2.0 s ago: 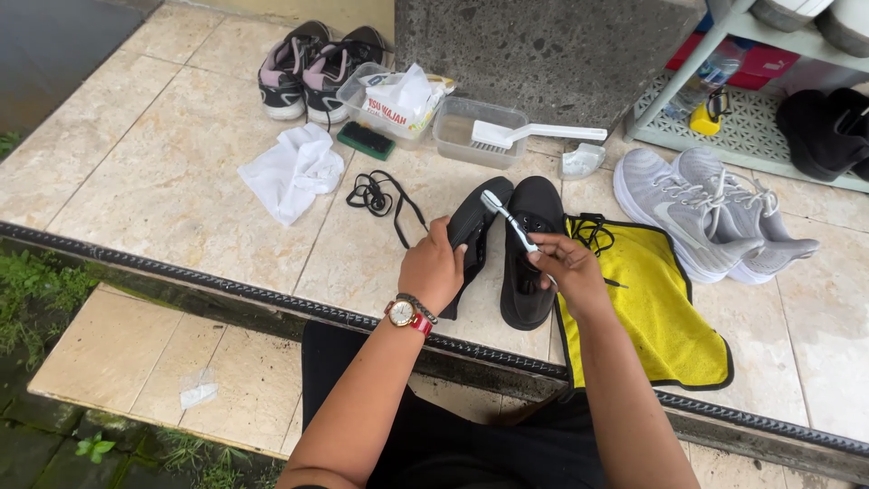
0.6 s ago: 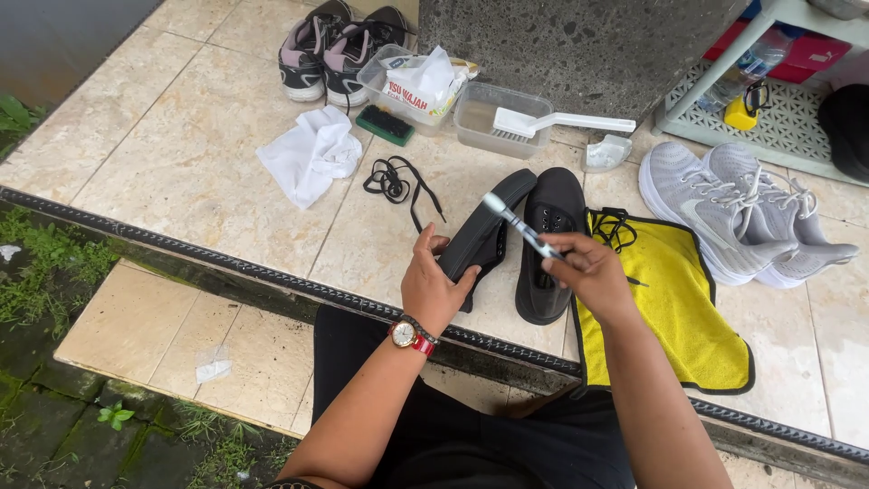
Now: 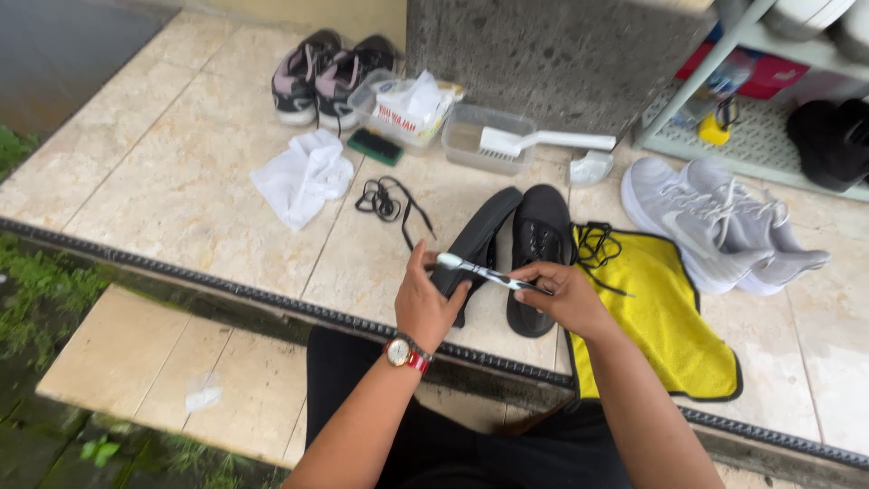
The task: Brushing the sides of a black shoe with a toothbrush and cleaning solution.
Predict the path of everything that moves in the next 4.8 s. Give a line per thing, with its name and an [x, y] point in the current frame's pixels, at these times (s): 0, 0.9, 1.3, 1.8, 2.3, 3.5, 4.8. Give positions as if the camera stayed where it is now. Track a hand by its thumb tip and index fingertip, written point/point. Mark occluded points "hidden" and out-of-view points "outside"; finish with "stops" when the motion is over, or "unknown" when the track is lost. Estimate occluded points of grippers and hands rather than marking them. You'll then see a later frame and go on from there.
black canvas shoe: [475, 244] [475, 243] [470, 246] [469, 247] [442, 242] [436, 237] [456, 228]
white and blue toothbrush: [492, 276] [481, 283] [471, 296] [477, 276] [502, 259] [459, 299] [479, 301]
left hand: [464, 284]/[420, 242] [463, 283]/[425, 244] [451, 290]/[415, 250] [452, 290]/[414, 254] [418, 264]/[409, 243] [395, 259]/[405, 257] [441, 218]/[436, 235]
right hand: [514, 295]/[509, 272] [510, 309]/[500, 282] [496, 326]/[487, 298] [495, 315]/[492, 284] [508, 304]/[514, 277] [471, 342]/[470, 314] [505, 328]/[496, 309]

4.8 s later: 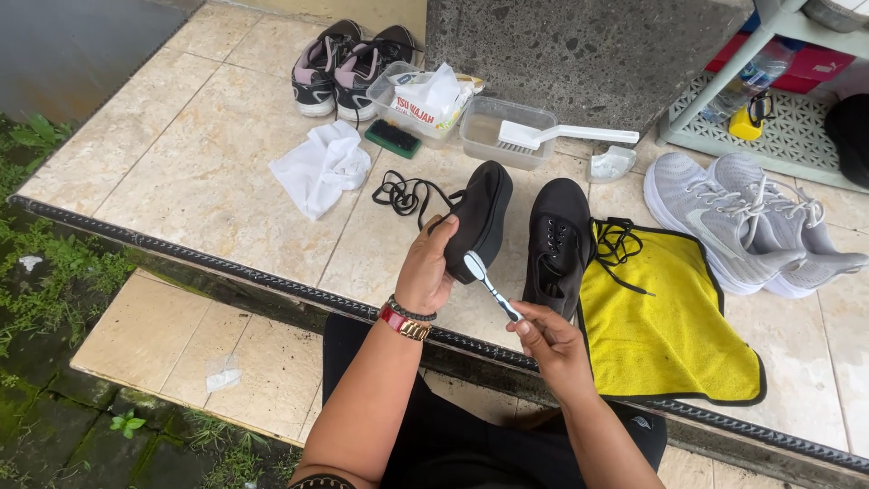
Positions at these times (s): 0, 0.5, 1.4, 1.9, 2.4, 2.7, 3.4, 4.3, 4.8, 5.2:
black canvas shoe: [477, 221] [475, 224] [475, 219] [470, 211] [471, 206] [476, 206] [472, 203] [473, 208] stops
white and blue toothbrush: [497, 295] [491, 297] [491, 290] [501, 276] [515, 284] [516, 281] [525, 297] [511, 286] stops
left hand: [461, 211]/[456, 227] [457, 212]/[446, 230] [457, 222]/[452, 234] [454, 221]/[463, 213] [469, 215]/[468, 210] [476, 216]/[471, 206] [467, 210]/[472, 208] [475, 215]/[469, 214] [482, 227]/[474, 226] [482, 229]/[478, 220]
right hand: [523, 324]/[514, 304] [520, 325]/[512, 308] [517, 318]/[509, 300] [515, 312]/[510, 292] [527, 313]/[520, 293] [529, 311]/[523, 290] [536, 323]/[530, 302] [528, 312]/[521, 296] [530, 304]/[521, 292] [526, 305]/[520, 292]

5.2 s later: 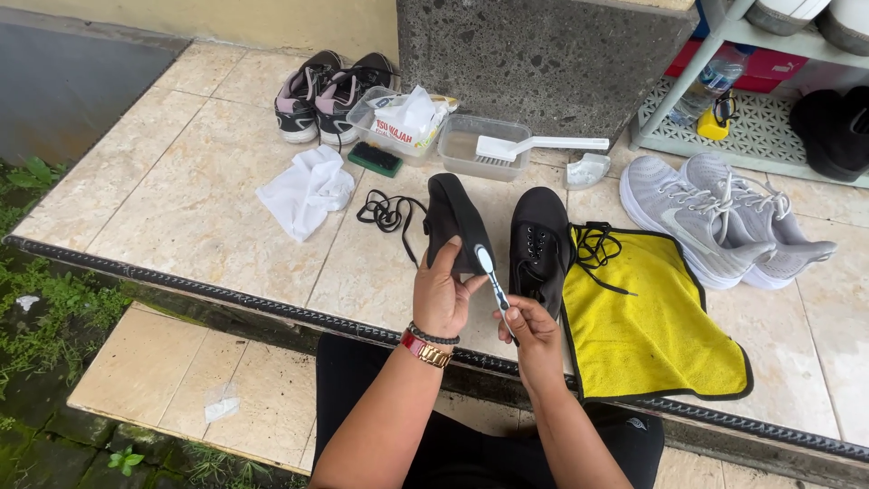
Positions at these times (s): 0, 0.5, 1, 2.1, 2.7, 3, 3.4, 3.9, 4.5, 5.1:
black canvas shoe: [456, 223] [462, 226] [467, 244] [457, 246] [453, 228] [454, 229] [454, 230] [449, 230] stops
white and blue toothbrush: [497, 291] [502, 291] [495, 328] [490, 287] [492, 342] [487, 299] [494, 325] [488, 277] [474, 271] [478, 276]
left hand: [459, 241]/[457, 233] [464, 247]/[462, 238] [444, 254]/[452, 248] [435, 260]/[426, 245] [438, 274]/[453, 264] [445, 274]/[451, 268] [474, 299]/[461, 262] [481, 303]/[455, 265] stops
right hand: [509, 312]/[503, 299] [514, 315]/[506, 306] [513, 350]/[500, 336] [497, 317]/[496, 288] [498, 367]/[496, 333] [498, 328]/[495, 293] [506, 353]/[501, 322] [498, 305]/[495, 277] [489, 305]/[483, 278] [489, 307]/[487, 279]

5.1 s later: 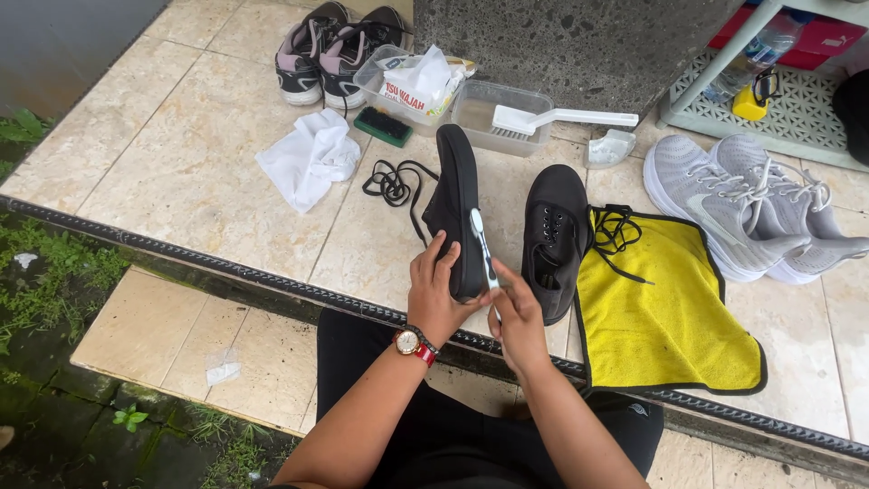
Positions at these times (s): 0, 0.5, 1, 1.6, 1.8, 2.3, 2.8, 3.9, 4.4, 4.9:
white and blue toothbrush: [486, 258] [487, 282] [486, 310] [483, 306] [485, 273] [486, 282] [487, 277] [482, 288] [488, 274] [491, 264]
right hand: [496, 291]/[496, 261] [495, 313]/[492, 283] [494, 340]/[491, 310] [495, 336]/[490, 306] [498, 307]/[494, 279] [497, 315]/[496, 286] [497, 309]/[495, 281] [491, 321]/[489, 292] [501, 302]/[497, 276] [502, 296]/[500, 268]

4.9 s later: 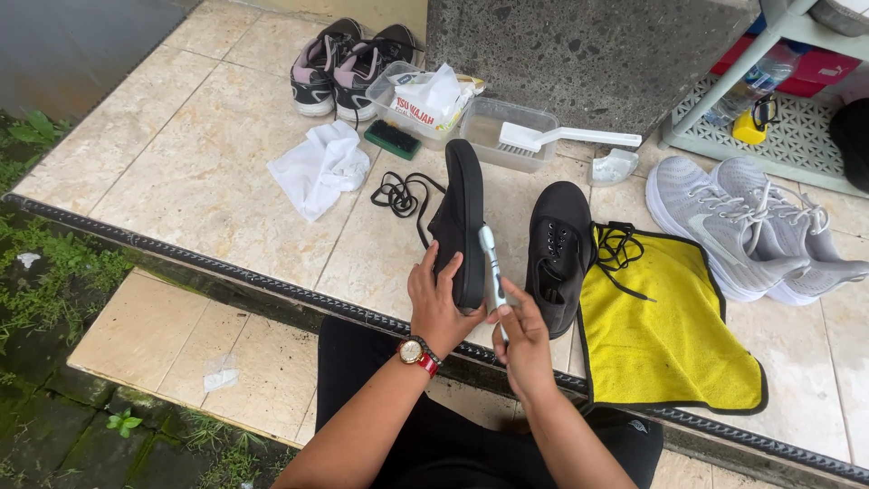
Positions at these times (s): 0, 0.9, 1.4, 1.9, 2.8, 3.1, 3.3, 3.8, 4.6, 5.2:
black canvas shoe: [460, 223] [462, 222] [463, 222] [457, 224] [468, 231] [462, 227] [462, 224] [459, 223] [484, 230] [477, 230]
white and blue toothbrush: [496, 276] [506, 284] [491, 299] [512, 288] [478, 299] [512, 231] [527, 202] [505, 227] [493, 267] [524, 220]
left hand: [481, 299]/[460, 251] [484, 298]/[463, 251] [488, 299]/[462, 254] [470, 301]/[454, 253] [451, 305]/[449, 263] [439, 294]/[437, 255] [452, 278]/[436, 251] [456, 272]/[434, 248] [462, 279]/[447, 254] [464, 282]/[428, 252]
right hand: [506, 307]/[504, 280] [516, 313]/[514, 287] [502, 332]/[498, 306] [523, 319]/[516, 294] [499, 334]/[490, 308] [540, 263]/[529, 238] [548, 227]/[542, 205] [527, 247]/[520, 228] [521, 281]/[514, 262] [548, 242]/[547, 224]

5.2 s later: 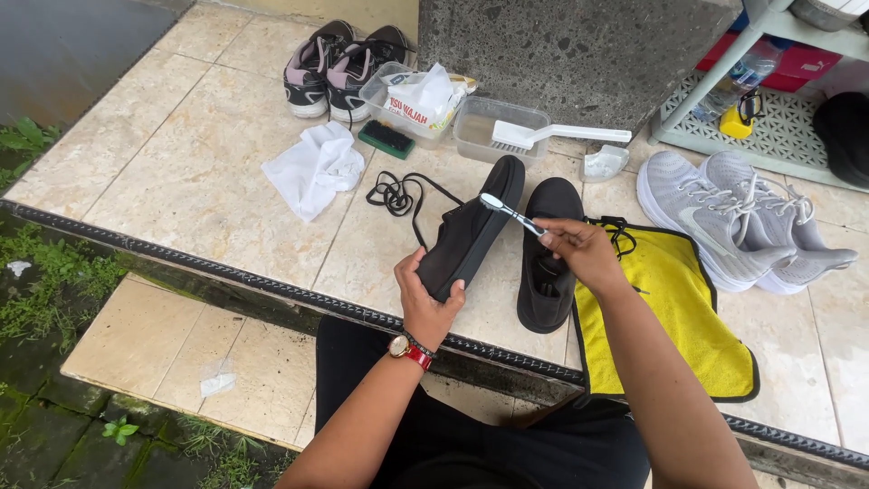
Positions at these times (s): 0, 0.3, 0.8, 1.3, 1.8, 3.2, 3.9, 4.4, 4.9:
white and blue toothbrush: [517, 217] [486, 258] [487, 261] [500, 227] [498, 228] [494, 242] [516, 216] [501, 237] [508, 237]
right hand: [542, 239]/[540, 221] [513, 275]/[504, 258] [518, 277]/[508, 260] [532, 243]/[524, 228] [526, 252]/[515, 232] [526, 265]/[513, 246] [539, 242]/[531, 222] [531, 261]/[520, 242] [535, 261]/[524, 241]

